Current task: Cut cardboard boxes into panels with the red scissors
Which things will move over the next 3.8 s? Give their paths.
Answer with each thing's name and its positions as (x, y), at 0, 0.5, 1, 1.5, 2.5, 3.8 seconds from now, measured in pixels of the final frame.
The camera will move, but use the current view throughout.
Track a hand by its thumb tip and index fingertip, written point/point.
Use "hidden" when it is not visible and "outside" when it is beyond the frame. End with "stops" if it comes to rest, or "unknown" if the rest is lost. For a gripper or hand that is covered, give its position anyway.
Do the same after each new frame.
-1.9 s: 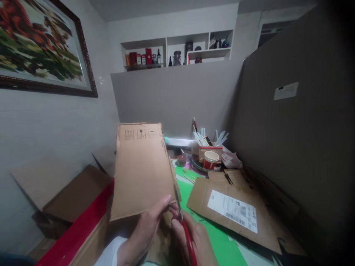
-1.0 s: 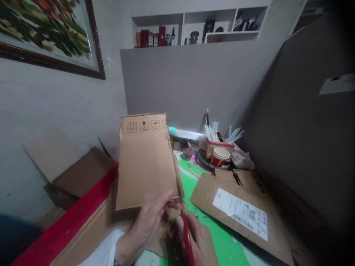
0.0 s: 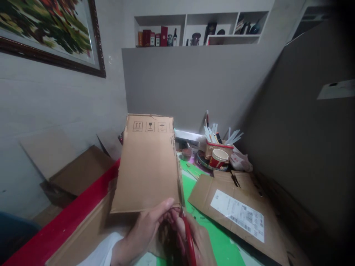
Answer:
cardboard panel with printed handling symbols: (145, 166) (148, 165) (147, 167) (150, 171) (153, 173) (159, 177)
red scissors: (187, 228) (187, 227) (189, 228) (189, 226) (191, 224) (200, 223)
right hand: (174, 214)/(167, 213) (172, 214)/(169, 223) (174, 214)/(171, 235) (174, 212)/(169, 221) (176, 214)/(178, 226) (184, 209)/(181, 224)

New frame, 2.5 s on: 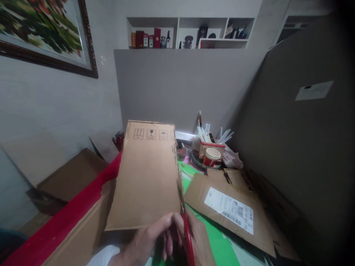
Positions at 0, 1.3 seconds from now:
cardboard panel with printed handling symbols: (147, 174) (153, 178)
red scissors: (185, 222) (193, 220)
left hand: (172, 212)/(172, 245) (176, 223)/(175, 257)
right hand: (171, 213)/(172, 225) (178, 207)/(176, 222)

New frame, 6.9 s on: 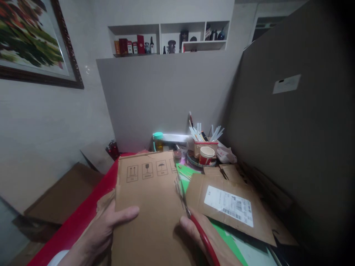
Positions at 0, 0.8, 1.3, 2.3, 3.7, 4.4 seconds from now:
cardboard panel with printed handling symbols: (150, 209) (150, 210) (157, 215) (161, 219) (155, 227) (156, 226)
left hand: (141, 206)/(138, 184) (143, 206)/(142, 187) (149, 214)/(145, 193) (150, 221)/(151, 196) (143, 204)/(147, 191) (144, 205)/(146, 193)
right hand: (184, 223)/(174, 211) (177, 209)/(176, 232) unknown

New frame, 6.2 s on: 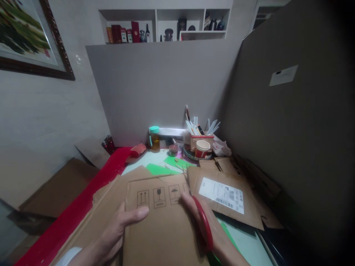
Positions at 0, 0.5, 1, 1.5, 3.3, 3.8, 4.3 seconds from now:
cardboard panel with printed handling symbols: (163, 225) (164, 227) (159, 225) (145, 224) hidden (151, 217) outside
red scissors: (197, 205) (199, 202) (196, 201) (196, 200) (216, 191) (181, 193) hidden
left hand: (150, 206)/(153, 185) (150, 209)/(155, 188) (147, 207)/(156, 196) (131, 201)/(147, 203) unknown
right hand: (183, 190)/(179, 211) (185, 191)/(179, 209) (182, 190)/(181, 211) (191, 186)/(181, 210) (199, 183)/(210, 199) (170, 182)/(175, 197) unknown

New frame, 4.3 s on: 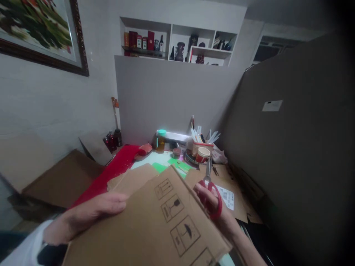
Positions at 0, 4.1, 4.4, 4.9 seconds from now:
cardboard panel with printed handling symbols: (147, 231) (149, 153) (145, 155) (142, 159)
left hand: (127, 206)/(138, 205) (179, 162)/(185, 167) (177, 164)/(179, 164) (177, 165)/(176, 161)

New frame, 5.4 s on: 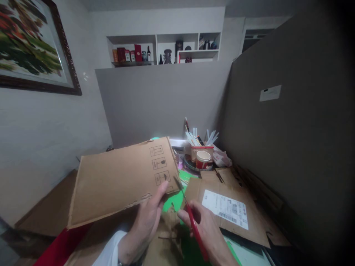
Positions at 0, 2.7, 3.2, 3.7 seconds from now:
cardboard panel with printed handling symbols: (122, 180) hidden hidden (134, 194)
red scissors: (190, 213) (196, 214) (199, 212) (201, 211)
right hand: (176, 208)/(187, 218) (180, 204)/(192, 227) (184, 203)/(191, 226) (185, 201)/(191, 221)

